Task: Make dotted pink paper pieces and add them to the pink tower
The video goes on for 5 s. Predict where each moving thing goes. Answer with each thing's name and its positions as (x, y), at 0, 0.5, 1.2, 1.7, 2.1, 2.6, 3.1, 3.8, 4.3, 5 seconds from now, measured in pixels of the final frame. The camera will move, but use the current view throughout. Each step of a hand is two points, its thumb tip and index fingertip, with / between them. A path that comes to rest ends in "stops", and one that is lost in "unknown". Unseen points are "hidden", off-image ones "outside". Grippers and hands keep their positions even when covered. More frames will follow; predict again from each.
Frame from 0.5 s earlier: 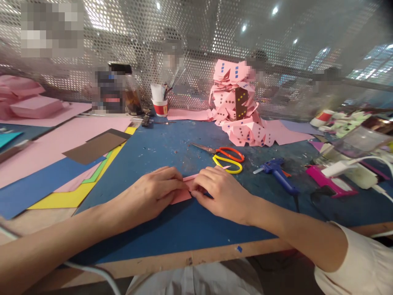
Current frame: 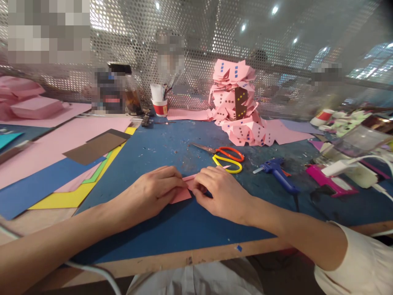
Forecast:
left hand: (178, 185)/(189, 190) (177, 188)/(188, 191) (174, 189)/(187, 193) (173, 189)/(184, 195) (173, 188)/(186, 193) (176, 190)/(185, 195) (173, 188)/(187, 193) (175, 189)/(185, 196) stops

